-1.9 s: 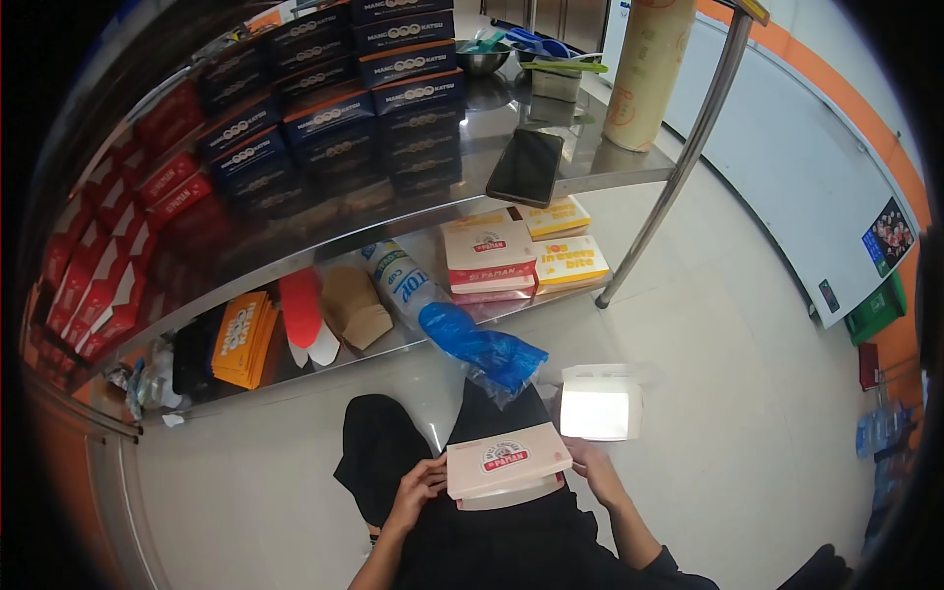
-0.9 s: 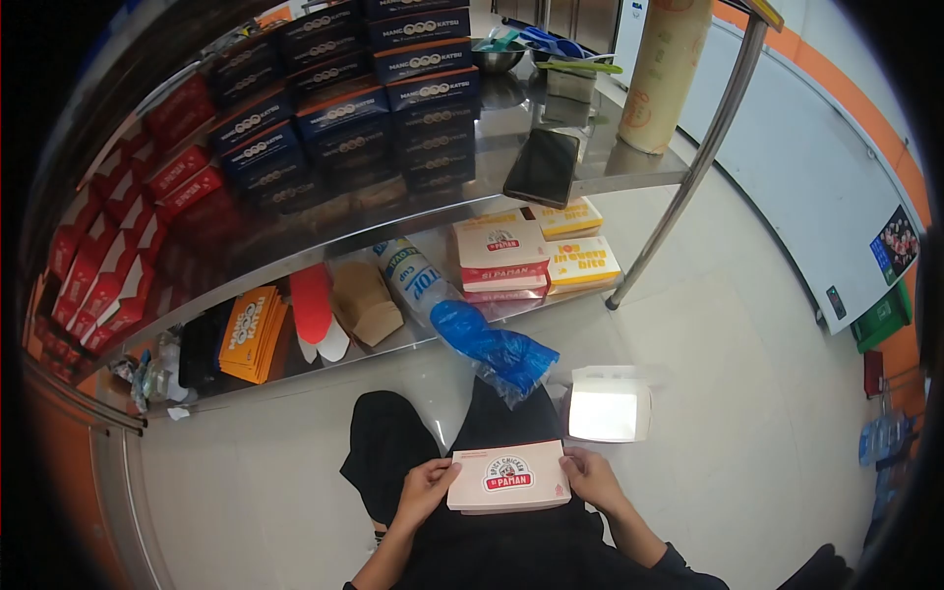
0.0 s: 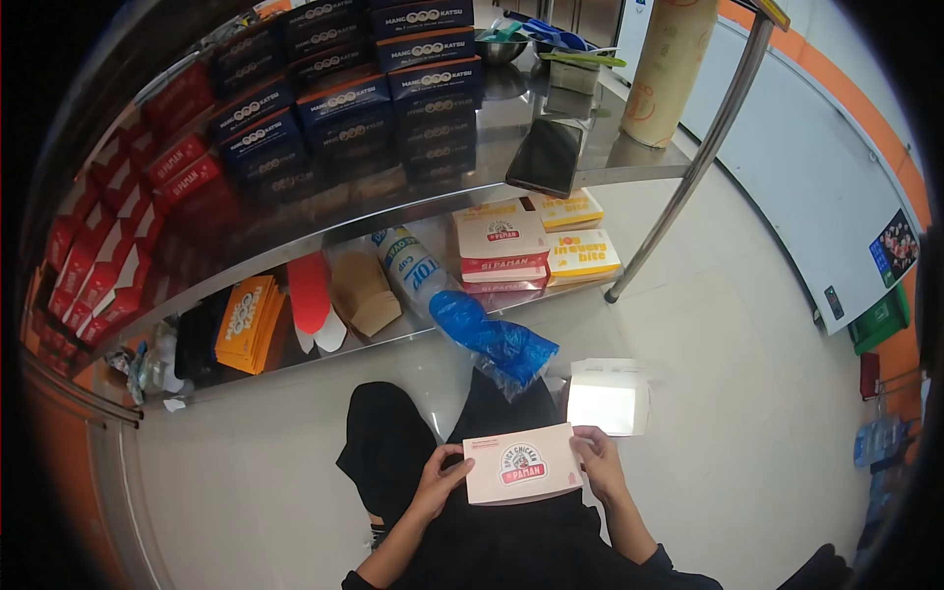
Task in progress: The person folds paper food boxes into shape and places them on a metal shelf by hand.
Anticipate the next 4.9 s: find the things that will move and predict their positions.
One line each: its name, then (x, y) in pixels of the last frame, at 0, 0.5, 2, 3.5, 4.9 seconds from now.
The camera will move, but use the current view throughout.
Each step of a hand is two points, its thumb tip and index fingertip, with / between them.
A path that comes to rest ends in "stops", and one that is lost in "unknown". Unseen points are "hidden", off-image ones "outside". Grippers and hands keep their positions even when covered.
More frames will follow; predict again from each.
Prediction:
red and pink paper food box: (522, 465) (531, 462) (509, 453) (498, 448) (502, 470)
left hand: (467, 459)/(463, 449) (479, 451)/(474, 437) (454, 436)/(467, 435) (459, 468)/(443, 432) (516, 468)/(512, 436)
right hand: (570, 439)/(569, 431) (583, 435)/(586, 431) (554, 462)/(551, 443) (523, 448)/(542, 422) (529, 475)/(534, 429)

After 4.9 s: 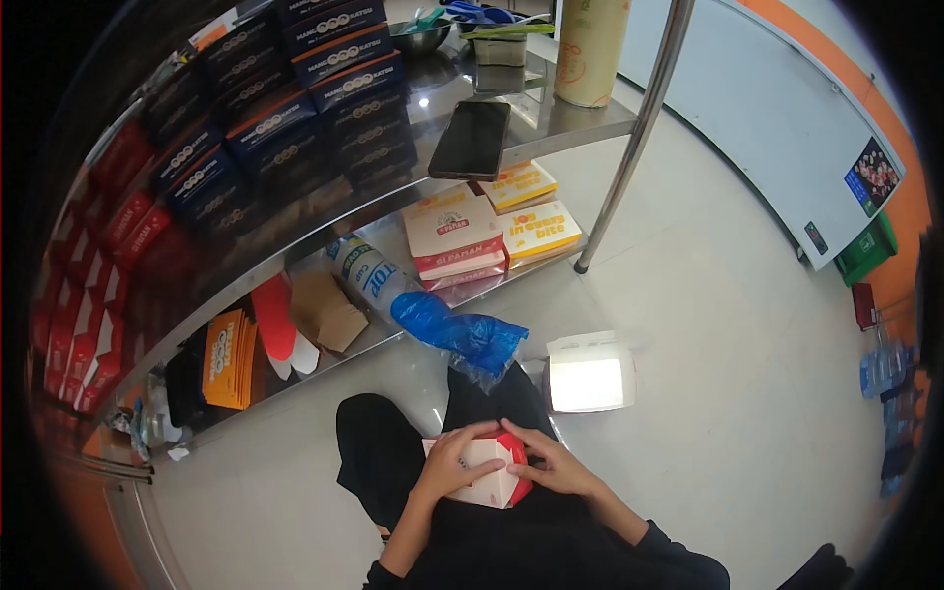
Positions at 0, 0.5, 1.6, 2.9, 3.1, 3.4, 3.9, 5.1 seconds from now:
red and pink paper food box: (484, 468) (482, 472) (487, 441) (489, 436) (490, 434) (488, 432) (479, 428) (451, 228)
left hand: (499, 463)/(490, 431) (506, 467)/(500, 442) (470, 450)/(449, 408) (452, 439)/(455, 424) (458, 444)/(457, 426) (460, 449)/(459, 432) (440, 434)/(426, 408) unknown
right hand: (511, 470)/(510, 422) (511, 472)/(523, 437) (535, 427)/(536, 398) (540, 449)/(531, 429) (539, 439)/(533, 421) (539, 437)/(530, 427) (525, 458)/(518, 450) (490, 200)/(501, 196)

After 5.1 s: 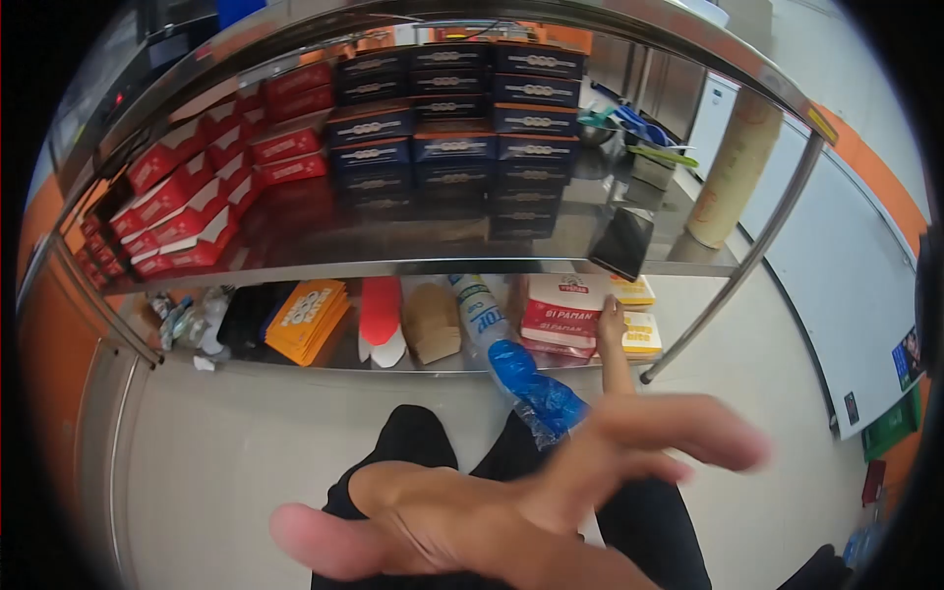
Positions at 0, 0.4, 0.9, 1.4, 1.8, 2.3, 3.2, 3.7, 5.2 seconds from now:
red and pink paper food box: (622, 467) (622, 467) (622, 467) (628, 470) (637, 472) (591, 459) (538, 487) (530, 489) (535, 510)
left hand: (299, 521)/outside (519, 581)/outside (638, 497)/(707, 547) (537, 474)/(529, 477) (536, 469)/(530, 477) (547, 461)/(544, 428) (486, 459)/(494, 458) (479, 463)/(497, 466) (485, 466)/(491, 438)
right hand: (604, 294)/(611, 294) (674, 428)/(683, 421) (647, 487)/(655, 484) (659, 484)/(664, 482) (670, 489)/(674, 488) (632, 478)/(640, 461) (598, 478)/(583, 470) (583, 482)/(567, 473) (570, 467)/(559, 466)

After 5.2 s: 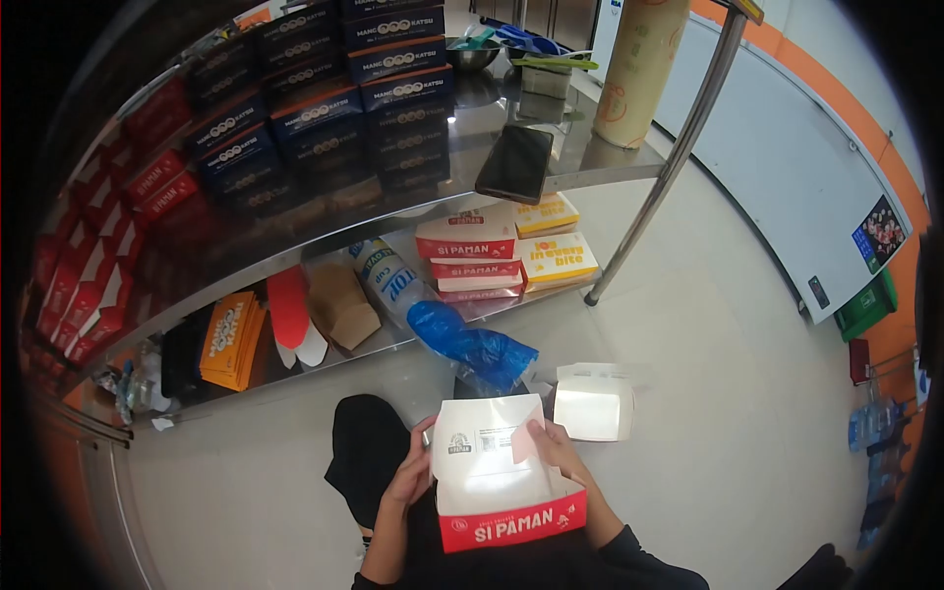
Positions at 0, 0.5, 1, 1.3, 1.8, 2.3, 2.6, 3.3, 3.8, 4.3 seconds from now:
red and pink paper food box: (501, 481) (500, 474) (501, 491) (491, 487) (486, 476) (488, 478) (498, 487) (508, 501) (504, 501) (497, 459)
left hand: (431, 451)/(432, 415) (444, 424)/(445, 406) (442, 423)/(436, 421) (448, 419)/(438, 401) (436, 417)/(438, 411) (430, 431)/(438, 427) (460, 451)/(443, 442) (461, 457)/(434, 441) (488, 476)/(465, 465) (435, 429)/(402, 395)
right hand: (527, 424)/(517, 424) (532, 416)/(523, 402) (521, 422)/(520, 416) (515, 414)/(531, 413) (528, 409)/(533, 408) (527, 448)/(510, 421) (500, 474)/(479, 450) (515, 477)/(502, 454) (538, 471)/(544, 462) (563, 404)/(561, 373)

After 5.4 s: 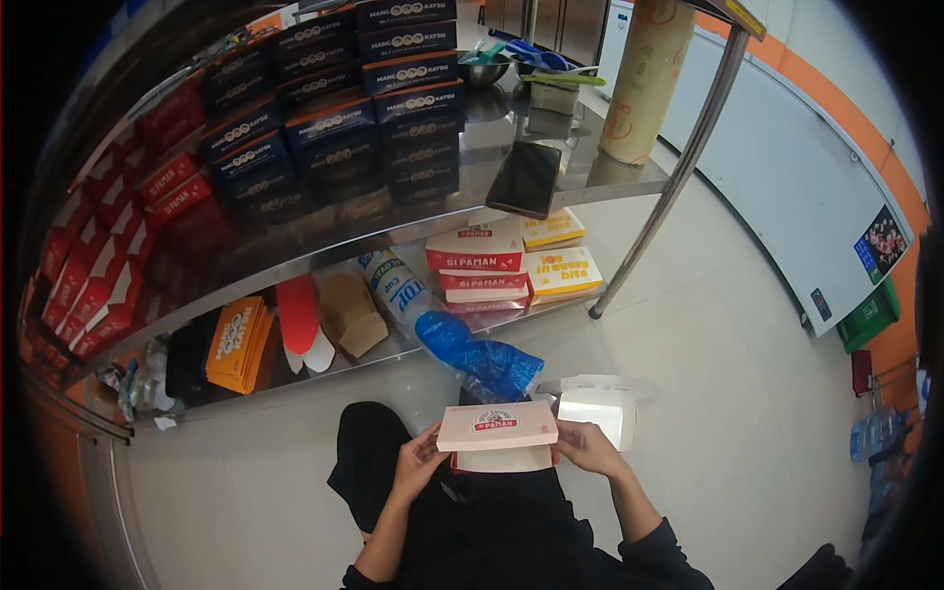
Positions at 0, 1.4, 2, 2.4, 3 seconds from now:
red and pink paper food box: (499, 437) (499, 472) (499, 475) (506, 468) (505, 457)
left hand: (446, 448)/(437, 418) (441, 454)/(445, 450) (444, 457)/(440, 452) (467, 482)/(451, 448) (473, 476)/(471, 448)
right hand: (550, 442)/(545, 414) (549, 455)/(548, 444) (542, 457)/(545, 448) (560, 450)/(561, 434) (549, 454)/(546, 428)

